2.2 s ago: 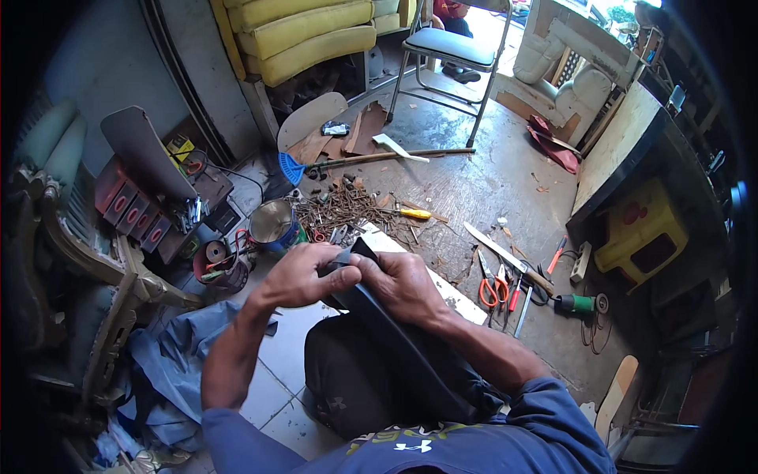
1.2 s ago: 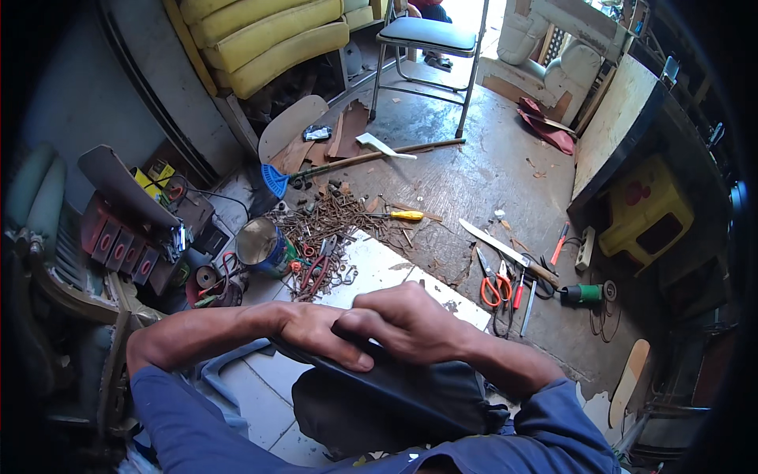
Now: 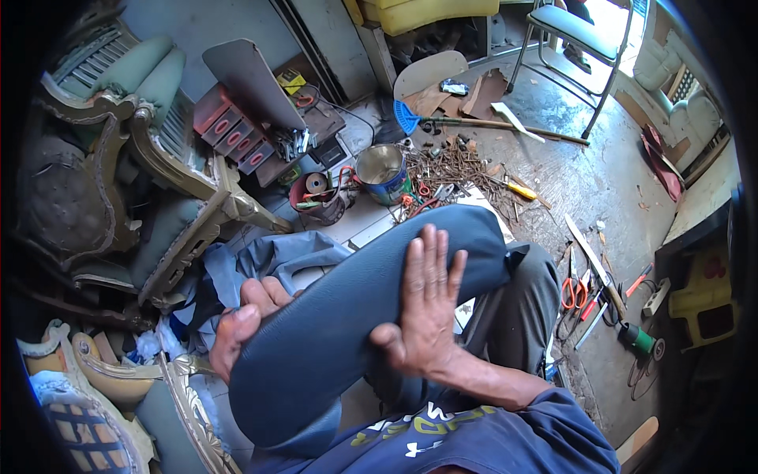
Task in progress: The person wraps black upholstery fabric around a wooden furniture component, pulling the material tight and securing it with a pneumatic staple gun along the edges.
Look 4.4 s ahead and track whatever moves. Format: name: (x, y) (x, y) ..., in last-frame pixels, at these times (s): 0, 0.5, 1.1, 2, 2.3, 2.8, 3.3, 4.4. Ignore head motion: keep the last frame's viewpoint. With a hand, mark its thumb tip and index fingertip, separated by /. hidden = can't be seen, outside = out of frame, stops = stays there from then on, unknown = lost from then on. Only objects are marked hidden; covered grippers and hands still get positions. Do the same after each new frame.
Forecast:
wooden panel wrapped in black fabric: (355, 318) (473, 253) (467, 251) (469, 242) (465, 241) (465, 240) (466, 240) (473, 230)
blue pneumatic staple gun: (561, 382) (561, 382) (567, 360) (521, 378) (526, 378) (532, 369) (539, 359) (554, 311)
left hand: (243, 312)/(252, 335) (531, 326)/(515, 338) (517, 303)/(501, 321) (513, 310)/(506, 315) (509, 315)/(503, 317) (509, 318)/(497, 325) (505, 320)/(494, 328) (506, 325)/(493, 333)
right hand: (366, 336)/(420, 239) (558, 333)/(566, 319) (546, 378)/(550, 375) (514, 396)/(523, 373) (522, 394)/(529, 368) (535, 384)/(539, 357) (546, 372)/(546, 345) (564, 325)/(560, 292)

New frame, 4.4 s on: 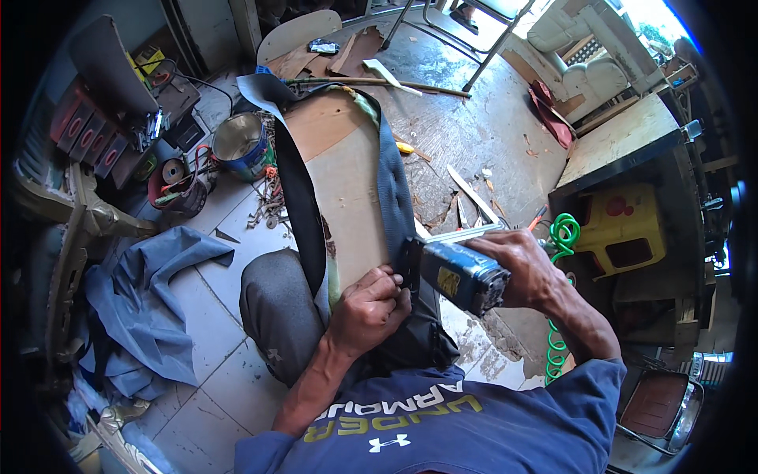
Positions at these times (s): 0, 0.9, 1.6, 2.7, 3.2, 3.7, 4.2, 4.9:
wooden panel wrapped in black fabric: (347, 196) (358, 216) (364, 318) (340, 325) (334, 333) (332, 333) (335, 333) (344, 339)
blue pneumatic staple gun: (459, 273) (468, 283) (467, 342) stops
left hand: (406, 295)/(393, 308) (394, 297)/(379, 313) (247, 374)/(245, 377) (334, 230)/(326, 230) (347, 247)/(339, 249) (347, 239)/(336, 238) (332, 275)/(336, 265) (319, 265)/(332, 254)
right hand: (474, 285)/(462, 251) (468, 303)/(470, 283) (452, 149)/(393, 202) (364, 230)/(368, 212) (369, 233)/(375, 221) (360, 250)/(363, 231) (380, 264)/(359, 224) (365, 241)/(358, 227)

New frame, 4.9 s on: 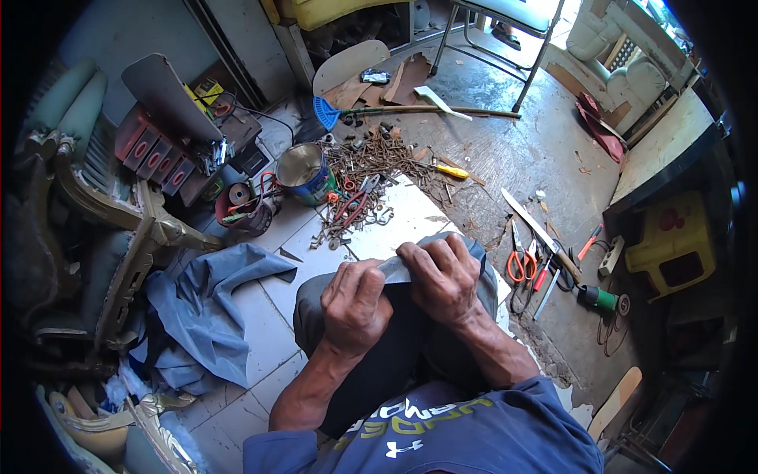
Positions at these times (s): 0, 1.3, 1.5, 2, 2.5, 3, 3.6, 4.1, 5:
wooden panel wrapped in black fabric: (385, 350) (392, 349) (412, 353) (408, 351) (450, 338) (438, 303) (438, 304) (431, 300) (427, 301)
blue pneumatic staple gun: (512, 365) (512, 365) (512, 365) (512, 365) (512, 365) (503, 361) (550, 305) (531, 292) (557, 272)
left hand: (368, 282)/(379, 272) (406, 274)/(414, 290) (423, 281)/(427, 307) (414, 280)/(422, 284) (505, 264)/(480, 292) (500, 290)/(494, 288) (482, 292)/(477, 301) (478, 290)/(473, 299) (470, 324)/(493, 302)
right hand: (412, 262)/(404, 249) (381, 278)/(415, 287) (381, 307)/(424, 294) (369, 315)/(389, 277) (416, 339)/(416, 301) (500, 369)/(512, 360) (541, 324)/(543, 295) (536, 311)/(530, 281) (544, 296)/(547, 273)

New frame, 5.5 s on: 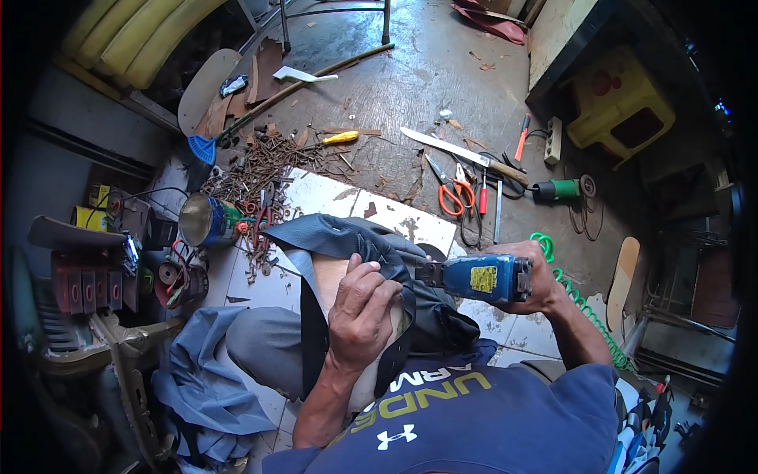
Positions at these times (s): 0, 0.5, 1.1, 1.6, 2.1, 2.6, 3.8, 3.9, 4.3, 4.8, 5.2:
wooden panel wrapped in black fabric: (349, 310) (344, 316) (348, 318) (349, 317) (352, 316) (352, 316) (338, 317) stops
blue pneumatic staple gun: (480, 277) (449, 278) (480, 277) (481, 286) (474, 302) (481, 298) (449, 316) (443, 314) (455, 322) (445, 333) (438, 347)
left hand: (388, 293)/(397, 286) (382, 287)/(387, 280) (431, 316)/(402, 320) (432, 316)/(403, 317) (394, 311)/(382, 322) (414, 306)/(402, 315) (394, 315)/(386, 311) (398, 319)/(388, 313) (389, 324)/(384, 316) stops
right hand: (484, 296)/(476, 264) (468, 291)/(451, 257) (486, 293)/(483, 267) (484, 302)/(481, 277) (479, 316)/(470, 283) (486, 316)/(476, 281) (460, 322)/(447, 293) (456, 321)/(444, 292) (459, 339)/(449, 302) (453, 345)/(447, 313) (449, 352)/(443, 326)

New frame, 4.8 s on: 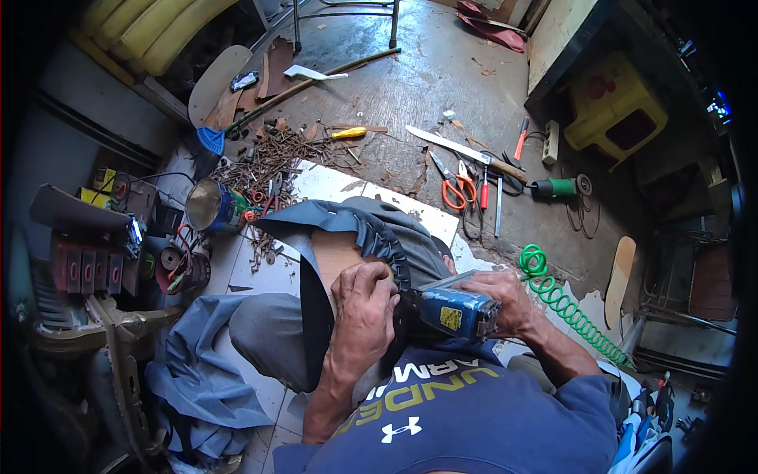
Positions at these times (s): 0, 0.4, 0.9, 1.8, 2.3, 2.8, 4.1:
wooden panel wrapped in black fabric: (346, 296) (348, 298) (354, 296) (373, 296) (194, 241) (244, 274) (344, 336)
blue pneumatic staple gun: (454, 312) (447, 327) (482, 291) (473, 255) (488, 254) hidden hidden
left hand: (394, 300)/(394, 291) (394, 300)/(396, 290) (403, 301)/(405, 291) (414, 339)/(412, 333) (132, 293)/(124, 270) (195, 351)/(186, 326) (331, 263)/(309, 225)
right hand: (461, 324)/(456, 292) (458, 332)/(452, 305) (478, 306)/(476, 278) (487, 259)/(470, 228) (499, 271)/(493, 247) (381, 208)/(371, 157) (348, 244)/(317, 227)

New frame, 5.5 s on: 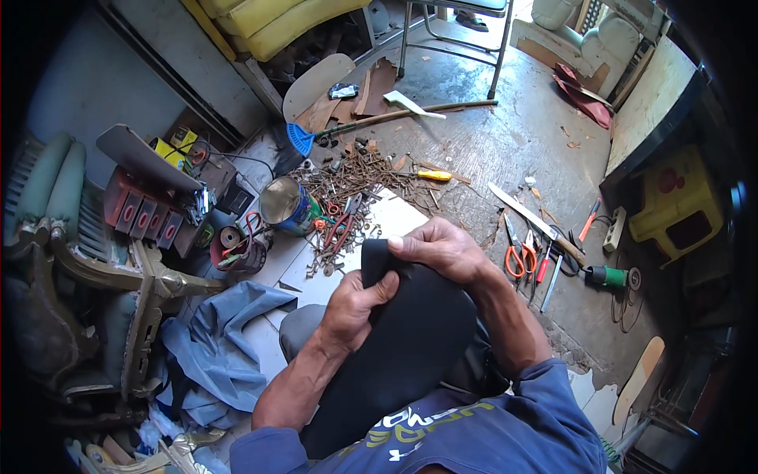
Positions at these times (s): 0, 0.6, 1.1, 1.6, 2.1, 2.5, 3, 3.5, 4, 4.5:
wooden panel wrapped in black fabric: (391, 350) (424, 354) (428, 342) (416, 317) (420, 326) (412, 329) (407, 335) (407, 340) (391, 346) (388, 346)
blue pneumatic staple gun: hidden (542, 354) (542, 354) (542, 354) (518, 357) (552, 294) (539, 275) (534, 295) (504, 318) (489, 336)
left hand: (390, 275)/(403, 265) (420, 301)/(440, 304) (436, 288)/(452, 289) (495, 262)/(483, 256) (475, 260)/(467, 251) (468, 256)/(454, 251) (469, 259)/(457, 253) (474, 309)/(454, 293) (442, 308)/(431, 306) (432, 310)/(435, 287)
right hand: (385, 245)/(398, 270) (389, 277)/(420, 288) (477, 267)/(465, 273) (510, 219)/(490, 222) (515, 371)/(523, 353) (529, 315)/(535, 293) (527, 298)/(529, 282) (520, 318)/(519, 294) (502, 338)/(506, 325) (491, 353)/(497, 340)

